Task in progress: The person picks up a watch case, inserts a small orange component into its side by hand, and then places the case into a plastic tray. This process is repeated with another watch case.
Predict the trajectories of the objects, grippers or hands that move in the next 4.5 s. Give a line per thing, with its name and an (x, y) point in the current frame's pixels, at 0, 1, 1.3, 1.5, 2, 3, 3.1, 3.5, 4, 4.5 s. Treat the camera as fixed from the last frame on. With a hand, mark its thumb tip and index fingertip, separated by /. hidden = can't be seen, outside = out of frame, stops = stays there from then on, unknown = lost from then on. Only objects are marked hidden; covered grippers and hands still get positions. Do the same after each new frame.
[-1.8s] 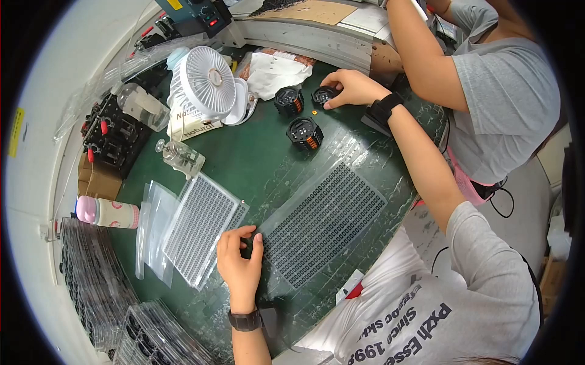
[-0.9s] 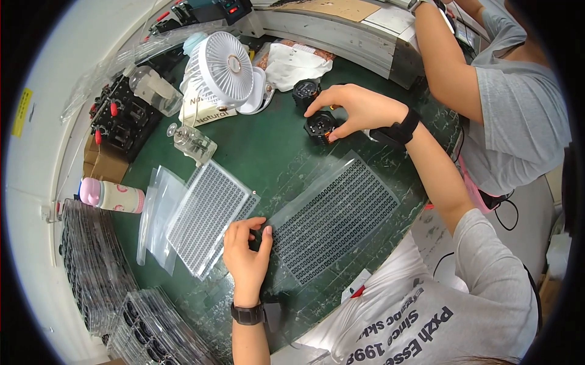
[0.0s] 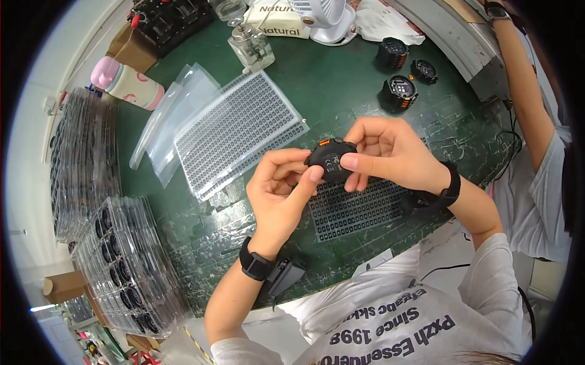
black watch case: (331, 162) (326, 179) (325, 178) (324, 178) (321, 175) (315, 167) stops
left hand: (317, 172)/(306, 154) (325, 171)/(324, 152) (326, 170)/(325, 152) (326, 171)/(324, 153) (319, 169)/(317, 152) (311, 161)/(308, 144) (310, 160)/(307, 144) (304, 158)/(306, 144) (301, 159)/(303, 143) (306, 159)/(306, 144)
right hand: (348, 161)/(346, 156) (350, 168)/(342, 167) (349, 168)/(342, 168) (346, 167)/(340, 167) (342, 165)/(337, 159) (340, 150)/(328, 145) (340, 150)/(328, 145) (343, 152)/(331, 145) (343, 150)/(334, 147) (345, 152)/(336, 149)

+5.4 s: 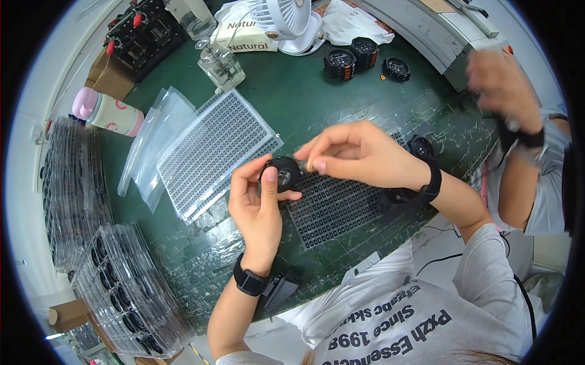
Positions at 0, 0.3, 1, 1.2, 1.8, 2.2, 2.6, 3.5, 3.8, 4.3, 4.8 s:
black watch case: (282, 175) (279, 172) (305, 186) (337, 193) (399, 60) (398, 64) stops
black watch case: (420, 148) (420, 148) (420, 148) (420, 148) (420, 148) (420, 148) (432, 144) (436, 159) (305, 179) (248, 163) (247, 163)
small orange component: (310, 166) (353, 97) (338, 99) stops
left hand: (269, 168)/(266, 156) (265, 168)/(264, 154) (305, 192)/(298, 180) (318, 202)/(317, 190) (303, 184)/(298, 167) unknown
right hand: (320, 168)/(313, 168) (361, 98)/(360, 92) (333, 189)/(313, 169) (350, 207)/(327, 177) (396, 67)/(405, 51) (401, 79)/(404, 55) (444, 156)/(423, 128) (434, 174)/(436, 145) (327, 189)/(313, 149) (297, 184)/(289, 171) (291, 183)/(284, 167)

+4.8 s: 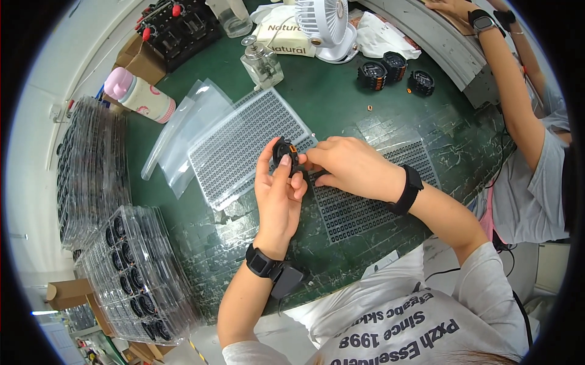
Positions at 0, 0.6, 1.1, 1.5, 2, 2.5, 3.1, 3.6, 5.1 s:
black watch case: (285, 157) (277, 159) (277, 160) (301, 174) (306, 175) (306, 175) (303, 175) (302, 177) (124, 351)
left hand: (285, 158)/(277, 140) (274, 160)/(270, 141) (275, 159)/(272, 141) (288, 159)/(294, 150) (293, 160)/(300, 151) (293, 159)/(301, 150) (291, 160)/(298, 150) (289, 162)/(295, 150) (123, 328)/(114, 321)
right hand: (321, 181)/(317, 165) (322, 179)/(320, 170) (321, 177)/(321, 170) (320, 162)/(317, 161) (321, 165)/(317, 163) (321, 165)/(317, 163) (320, 168)/(316, 161) (322, 175)/(319, 165) (323, 144)/(331, 143)

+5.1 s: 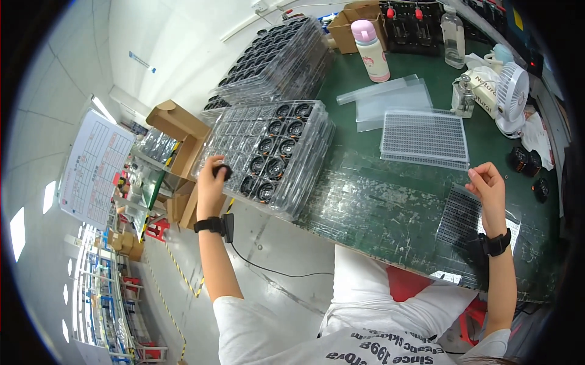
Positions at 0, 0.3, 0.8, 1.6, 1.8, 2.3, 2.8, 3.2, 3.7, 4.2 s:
black watch case: (221, 172) (227, 180) (246, 185) (265, 172) stops
black watch case: hidden hidden hidden hidden (529, 256) (529, 256) (531, 238) (536, 225) (429, 150) (440, 162)
left hand: (220, 167)/(220, 158) (230, 181)/(234, 173) (252, 186)/(250, 176) (232, 184)/(232, 174) (284, 183)/(290, 170) (508, 277)/(521, 268) (523, 253)/(523, 253) (523, 209)/(535, 199) (428, 140)/(430, 134) (438, 151)/(442, 146)
right hand: (473, 170)/(477, 174) (470, 171)/(473, 175) (467, 173)/(471, 176) (479, 169)/(477, 170) (483, 172)/(477, 170) (458, 181)/(453, 187) (460, 192)/(463, 183) (450, 194)/(453, 184) (450, 198)/(454, 192) (453, 195)/(456, 192)

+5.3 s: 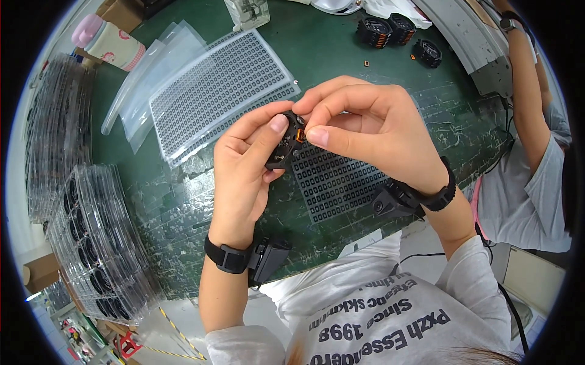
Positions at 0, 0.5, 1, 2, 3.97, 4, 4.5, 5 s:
black watch case: (286, 140) (287, 139) (285, 139) (284, 145) (284, 136) (286, 136) (135, 261) (90, 281)
left hand: (279, 118)/(288, 105) (282, 117)/(291, 105) (282, 116)/(289, 104) (271, 123)/(278, 99) (275, 112)/(285, 101) (280, 113)/(288, 102) (117, 246)/(106, 243) (84, 276)/(82, 270)
right hand: (320, 134)/(313, 129) (321, 132)/(315, 127) (318, 135)/(313, 127) (318, 157)/(305, 106) (307, 139)/(304, 109) (308, 138)/(306, 109) (333, 127)/(321, 105) (385, 164)/(378, 147)

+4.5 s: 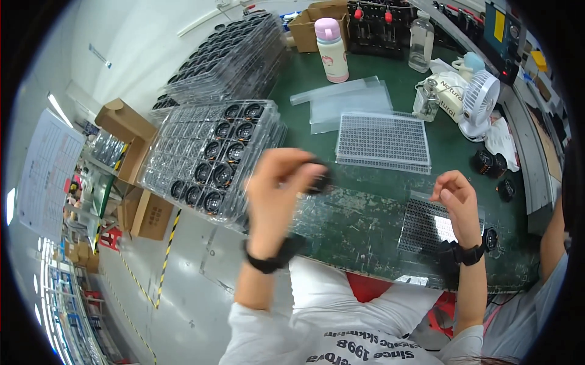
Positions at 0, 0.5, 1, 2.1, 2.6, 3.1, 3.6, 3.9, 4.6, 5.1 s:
black watch case: (316, 177) (183, 169) hidden (187, 171) stops
black watch case: (491, 240) (491, 239) (492, 237) (410, 169) (409, 182) (405, 180) (410, 186) stops
clear sheet of black adhesive pieces: (441, 232) (441, 232) (441, 232) (439, 235) (403, 221) (399, 222) (389, 214) (389, 214) (392, 209) (399, 204)
left hand: (309, 162)/(301, 154) (181, 161)/(182, 157) (200, 156)/(202, 142) (407, 160)/(409, 153) (409, 169)/(414, 165) (406, 171)/(411, 167) (413, 176)/(418, 173) stops
right hand: (442, 191)/(440, 180) (451, 234)/(452, 221) (491, 237)/(493, 233) (451, 224)/(452, 203) (408, 205)/(412, 186) (441, 218)/(445, 203) (431, 204)/(436, 195) (435, 206)/(439, 197) (435, 203)/(438, 200) (438, 194)/(442, 187)

